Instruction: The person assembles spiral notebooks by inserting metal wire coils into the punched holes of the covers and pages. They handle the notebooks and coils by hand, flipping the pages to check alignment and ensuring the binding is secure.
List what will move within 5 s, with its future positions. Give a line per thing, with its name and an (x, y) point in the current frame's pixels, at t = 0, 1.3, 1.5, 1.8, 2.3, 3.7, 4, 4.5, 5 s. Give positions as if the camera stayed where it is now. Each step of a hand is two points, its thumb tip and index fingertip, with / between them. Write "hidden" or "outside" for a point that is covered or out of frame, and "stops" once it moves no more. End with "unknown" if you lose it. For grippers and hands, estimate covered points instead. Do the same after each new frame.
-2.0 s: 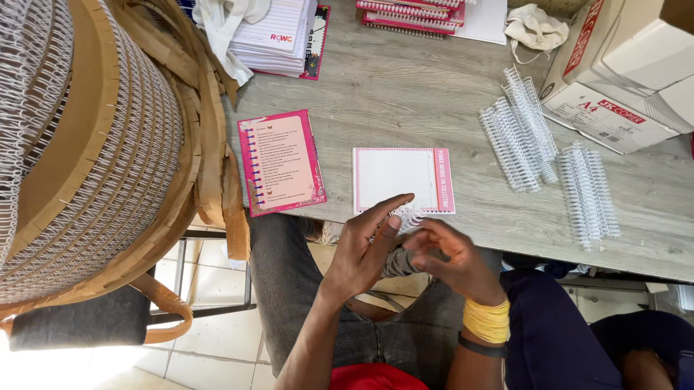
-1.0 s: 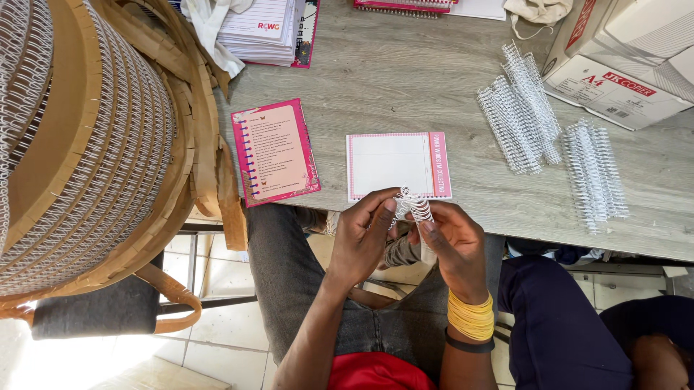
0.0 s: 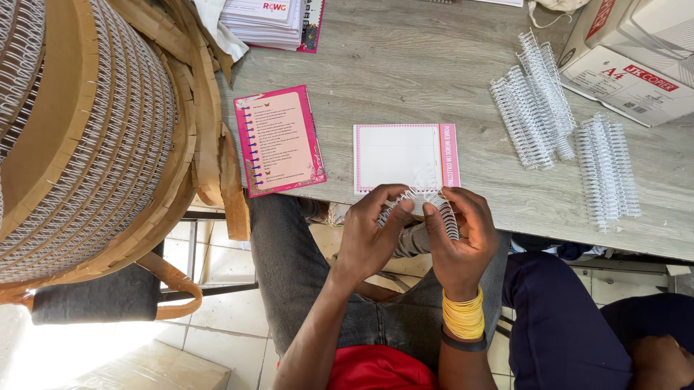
white wire binding coil: (393, 209) (383, 218) (386, 223) (382, 207) (386, 135) (494, 192) (506, 214) (481, 200) (508, 186)
white wire binding coil: (446, 216) (443, 89) stops
stack of punched notebook pages: (406, 158) (406, 158) (406, 158) (406, 158) (405, 158) (423, 183) stops
left hand: (407, 204)/(411, 202) (394, 195)/(387, 192) (394, 201)/(392, 192) (382, 201)/(383, 185) (352, 219)/(362, 238) (381, 180)/(384, 171) (387, 184)/(384, 175) (389, 181)/(384, 173) (388, 163)/(386, 161)
right hand: (430, 209)/(448, 197) (502, 284)/(491, 285) (643, 344)/(636, 356) (454, 267)/(461, 243) (402, 158)/(396, 128) (472, 198)/(473, 186) (465, 199)/(466, 193) (463, 201)/(465, 191) (478, 188)/(483, 173)

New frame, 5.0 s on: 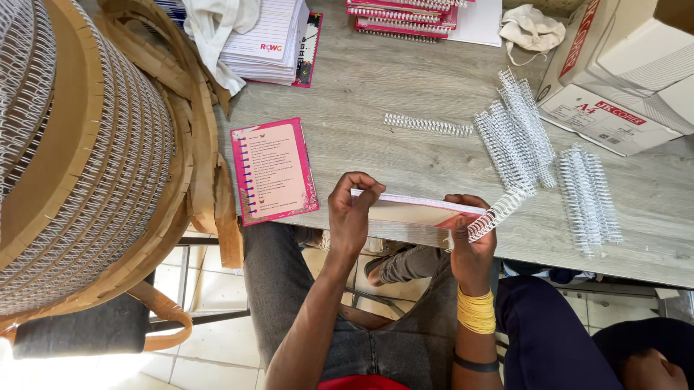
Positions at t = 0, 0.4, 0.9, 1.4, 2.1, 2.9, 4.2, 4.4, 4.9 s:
white wire binding coil: (493, 216) (446, 218) (501, 220) (441, 215) (486, 219) (375, 264) (369, 255) (368, 256) (400, 252)
stack of punched notebook pages: (414, 212) (414, 214) (418, 210) (415, 204) (395, 215) (393, 214) (393, 213) (390, 212) (387, 214)
left hand: (379, 194)/(377, 191) (378, 198)/(378, 195) (387, 207)/(381, 198) (374, 209)/(371, 211) (360, 246)/(365, 256) (360, 243)/(364, 253) (364, 242)/(368, 250) (368, 249)/(370, 251) (368, 256)/(370, 254)
right hand: (465, 218)/(470, 203) (460, 212)/(452, 207) (465, 220)/(465, 206) (447, 219)/(447, 218) (476, 215)/(466, 216) (391, 279)/(378, 263) (378, 260)/(366, 255) (376, 258)/(366, 257) (380, 281)/(380, 292)

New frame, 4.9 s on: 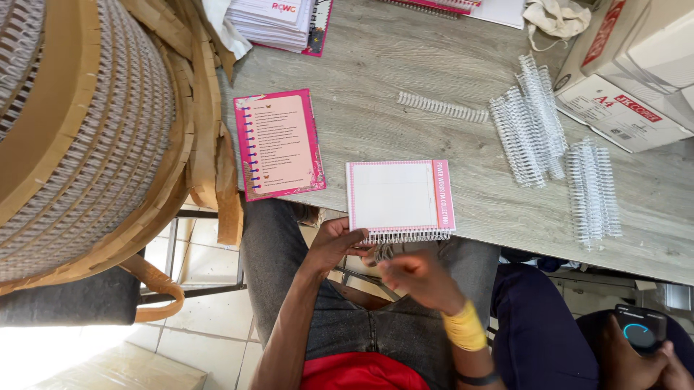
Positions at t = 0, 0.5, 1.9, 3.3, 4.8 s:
stack of punched notebook pages: (399, 197) (399, 199) (412, 204) (409, 201) (405, 197)
left hand: (372, 239)/(374, 237) (370, 245)/(373, 245) (381, 244)/(378, 240) (376, 241)/(371, 243) (361, 227)/(371, 257)
right hand: (386, 264)/(384, 275) (381, 238)/(382, 258) (390, 243)/(390, 265) (448, 239)/(433, 260) (403, 250)/(396, 246)

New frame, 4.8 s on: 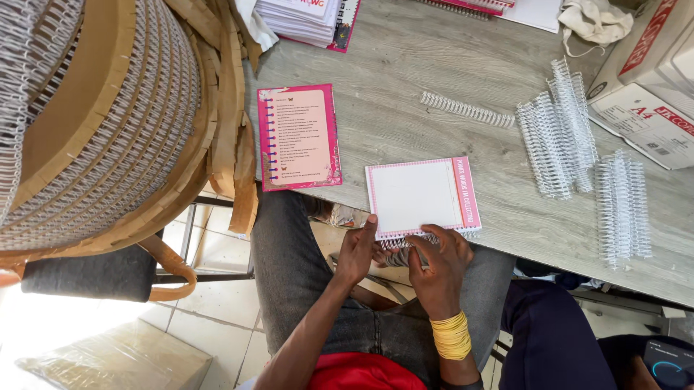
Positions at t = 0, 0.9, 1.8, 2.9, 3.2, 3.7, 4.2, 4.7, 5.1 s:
white wire binding coil: (425, 238) hidden (425, 296) (421, 291) (416, 292) (520, 276) (381, 240) (391, 242) (391, 242)
stack of punched notebook pages: (422, 198) (419, 207) (393, 267) (392, 267) (389, 266) (524, 203) (424, 192) (430, 186) (430, 186)
pink Girl Power cover with letter inside: (299, 136) (299, 136) (299, 136) (299, 136) (299, 136) (299, 136) (299, 136) (299, 136) (297, 152)
left hand: (374, 224)/(383, 256) (372, 228)/(383, 223) (351, 264)/(346, 286) (352, 261)/(349, 284) (349, 259)/(348, 284) (341, 244)/(346, 232) (298, 224)/(296, 220) (272, 181)/(289, 198) (271, 200)/(288, 213)
right hand: (415, 251)/(409, 246) (433, 249)/(429, 239) (453, 261)/(451, 240) (451, 260)/(449, 239) (449, 263)/(443, 237) (512, 261)/(537, 243) (414, 233)/(413, 217) (414, 235)/(413, 216) (409, 236)/(414, 218)

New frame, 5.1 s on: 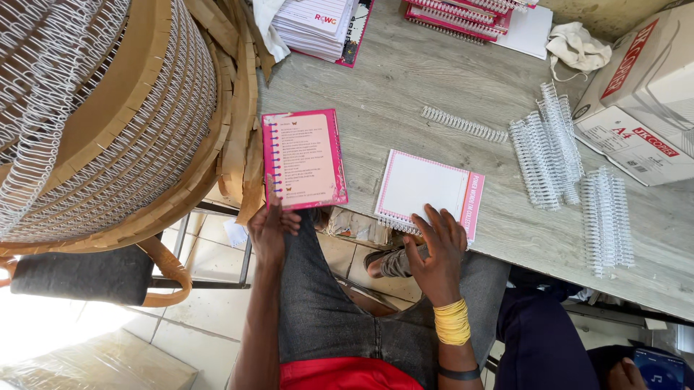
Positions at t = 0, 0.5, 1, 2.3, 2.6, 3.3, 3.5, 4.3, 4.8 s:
pink Girl Power cover with letter inside: (304, 158) (379, 229) (403, 252) (500, 257) (420, 263) (424, 221) (424, 220) (400, 298) (415, 256)
pink quote cover with butterfly inside: hidden (391, 227) (350, 226) (392, 244) (386, 234) (403, 293) (403, 291) (481, 227) (524, 229)
left hand: (276, 205)/(292, 217) (329, 279)/(344, 266) (353, 268)/(348, 247) (369, 258)/(375, 239) (401, 292)/(396, 261) (343, 262)/(351, 248) (362, 255)/(377, 261) (383, 255)/(388, 264) (391, 271)/(400, 264)
right hand: (409, 243)/(414, 225) (387, 275)/(383, 258) (420, 282)/(419, 261) (521, 296)/(517, 266) (451, 283)/(449, 275) (447, 295)/(436, 299) (438, 292)/(430, 294) (476, 285)/(473, 266) (497, 275)/(504, 251)

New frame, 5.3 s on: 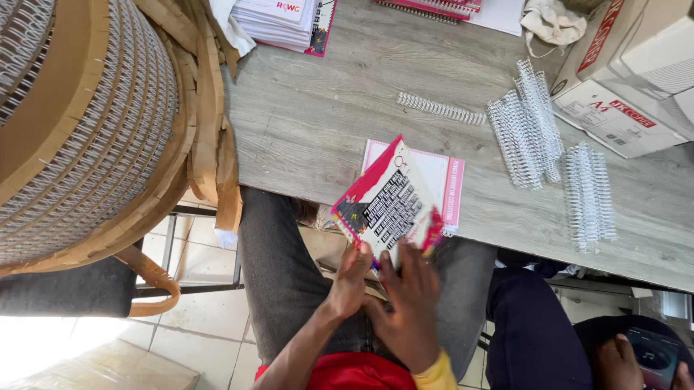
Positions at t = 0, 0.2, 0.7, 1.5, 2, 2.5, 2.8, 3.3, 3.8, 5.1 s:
pink Girl Power cover with letter inside: (385, 222) (373, 235) (362, 243) (350, 236) (347, 237) (347, 238) (348, 239) (349, 240) (354, 257) (348, 233)
pink quote cover with butterfly inside: (388, 206) (380, 220) (408, 248) (394, 245) (392, 245) (392, 246) (394, 247) (393, 247) (396, 269) (400, 237)
orange juice bottle with blue cap: hidden hidden hidden hidden hidden hidden hidden (637, 318) (271, 146) (245, 151)
left hand: (363, 265)/(368, 251) (364, 248)/(359, 254) (379, 256)/(358, 262) (367, 252)/(360, 243) (367, 252)/(356, 251) (368, 252)/(361, 246) (369, 252)/(358, 250) (367, 252)/(353, 255) (380, 273)/(369, 272) (309, 221)/(328, 213)
right hand: (378, 298)/(385, 266) (378, 298)/(380, 272) (473, 287)/(468, 260) (680, 337)/(606, 347) (683, 345)/(610, 345) (681, 351)/(615, 350) (682, 352)/(614, 348) (609, 333)/(593, 315) (267, 144)/(278, 120) (426, 240)/(433, 253)

